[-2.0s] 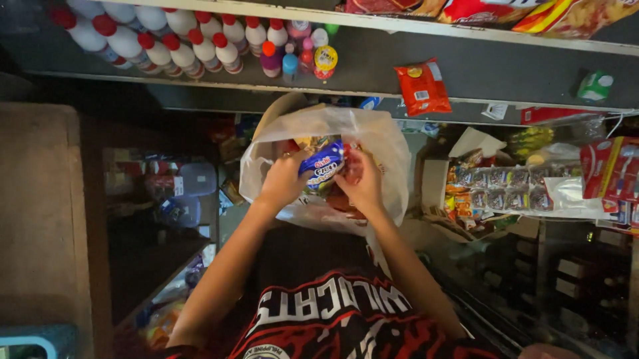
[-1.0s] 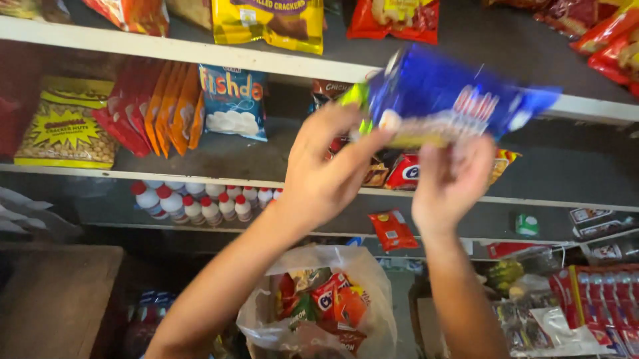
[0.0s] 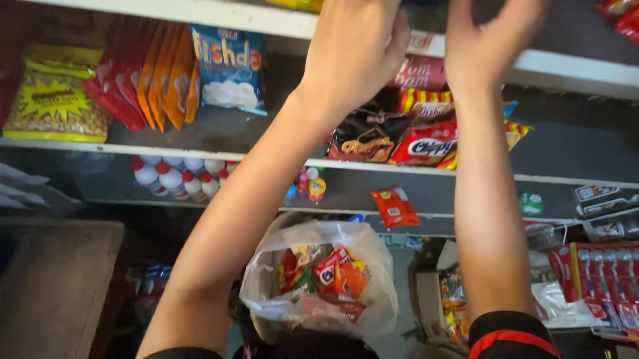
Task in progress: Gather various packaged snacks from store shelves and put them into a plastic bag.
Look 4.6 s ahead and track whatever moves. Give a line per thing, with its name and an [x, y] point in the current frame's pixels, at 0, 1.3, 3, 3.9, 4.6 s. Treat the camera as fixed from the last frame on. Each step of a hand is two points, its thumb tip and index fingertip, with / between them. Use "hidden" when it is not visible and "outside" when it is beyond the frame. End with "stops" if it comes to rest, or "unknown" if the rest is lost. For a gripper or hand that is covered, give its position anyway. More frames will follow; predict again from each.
brown Mang Juan chicharron packet: [332, 310] [328, 287] hidden hidden hidden
orange and yellow Oishi snack packet: [351, 279] [351, 279] [351, 279] [326, 263] [348, 237]
left hand: [397, 27]/[396, 4] [312, 297]/[312, 263] [337, 116]/[326, 99] [324, 279]/[312, 271] [329, 254]/[321, 237]

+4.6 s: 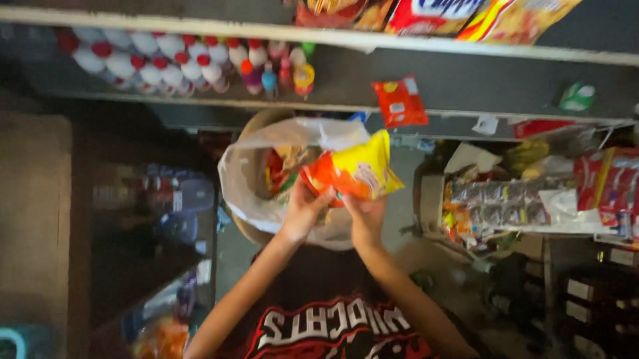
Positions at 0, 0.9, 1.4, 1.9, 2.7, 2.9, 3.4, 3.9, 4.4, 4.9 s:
red Chippy packet: [326, 190] [326, 190] [326, 190] [326, 190] [338, 186] [338, 194] [367, 171] outside outside hidden
right hand: [350, 194]/[372, 169] outside outside outside [342, 195]/[351, 168] [343, 198]/[352, 171] [376, 177]/[398, 156] outside outside outside

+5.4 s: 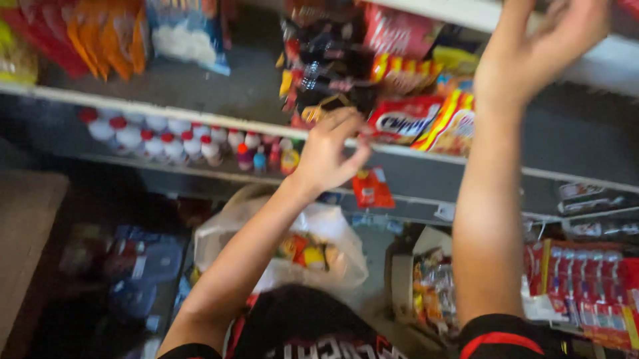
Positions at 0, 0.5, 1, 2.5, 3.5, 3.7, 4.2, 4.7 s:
pale yellow Potato Fries packet: [283, 227] [283, 227] [283, 227] [403, 149] outside outside hidden hidden
left hand: [364, 142]/[366, 134] [282, 242]/[281, 238] [275, 241]/[261, 224] [344, 184]/[332, 160] [526, 77]/outside [480, 120]/[493, 77] [375, 146]/[379, 127] [294, 235]/[291, 232]

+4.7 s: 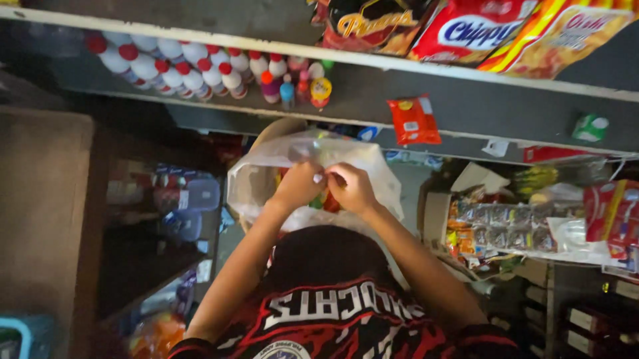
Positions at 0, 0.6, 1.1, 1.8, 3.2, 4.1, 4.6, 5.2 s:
green Mang Juan chicharron packet: [296, 204] [301, 198] [320, 175] hidden hidden hidden hidden hidden
red Spicy Seafood Curls packet: hidden [312, 184] [312, 184] [312, 184] [312, 184] [288, 167] [276, 134] outside
left hand: [325, 179]/[322, 176] [303, 219]/[279, 178] [321, 195]/[290, 162] unknown
right hand: [329, 174]/[328, 171] [313, 214]/[320, 189] [327, 195]/[338, 172] outside [339, 173]/[335, 164] [317, 205]/[335, 179] [333, 195]/[348, 174] [580, 42]/outside

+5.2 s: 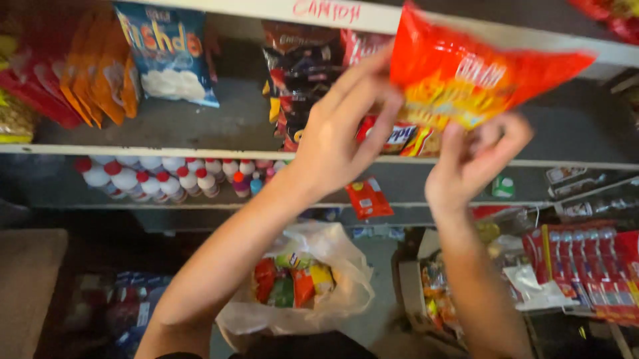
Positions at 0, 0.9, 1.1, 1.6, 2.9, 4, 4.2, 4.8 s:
red Spicy Seafood Curls packet: [469, 80] outside outside outside [288, 283] [288, 290] stops
left hand: [388, 111]/[389, 102] [413, 0]/outside outside [437, 62]/outside [285, 306]/[274, 303] [304, 218]/[300, 189] [366, 178]/[364, 135] [473, 22]/outside
right hand: [453, 123]/[488, 122] outside outside [455, 52]/outside [302, 284]/[302, 270] [329, 223]/[337, 187] [372, 167]/[387, 130] outside

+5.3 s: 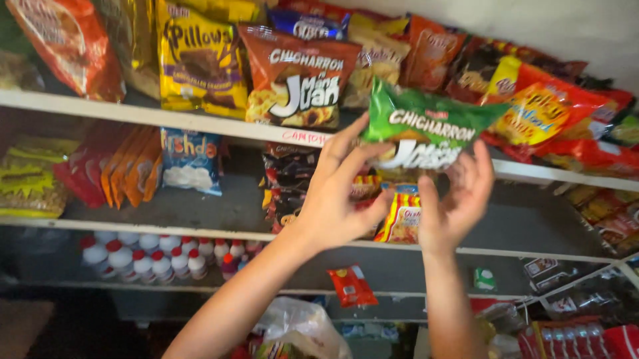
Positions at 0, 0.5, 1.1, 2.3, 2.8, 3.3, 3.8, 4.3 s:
pale yellow Potato Fries packet: [375, 58] hidden hidden [393, 55] [436, 46] [341, 216] [267, 349] outside
green Mang Juan chicharron packet: [427, 130] [303, 275] [256, 347] [256, 340] stops
left hand: [387, 198]/[386, 148] [291, 297]/[287, 274] outside [424, 82]/[395, 47] [428, 118]/[411, 47] [340, 273]/[323, 226] outside/[259, 354] outside
right hand: [420, 177]/[477, 143] [324, 296]/[337, 271] [274, 356]/[279, 322] [407, 79]/[440, 49] [408, 106]/[460, 69] [340, 256]/[358, 233] outside/[286, 343] outside

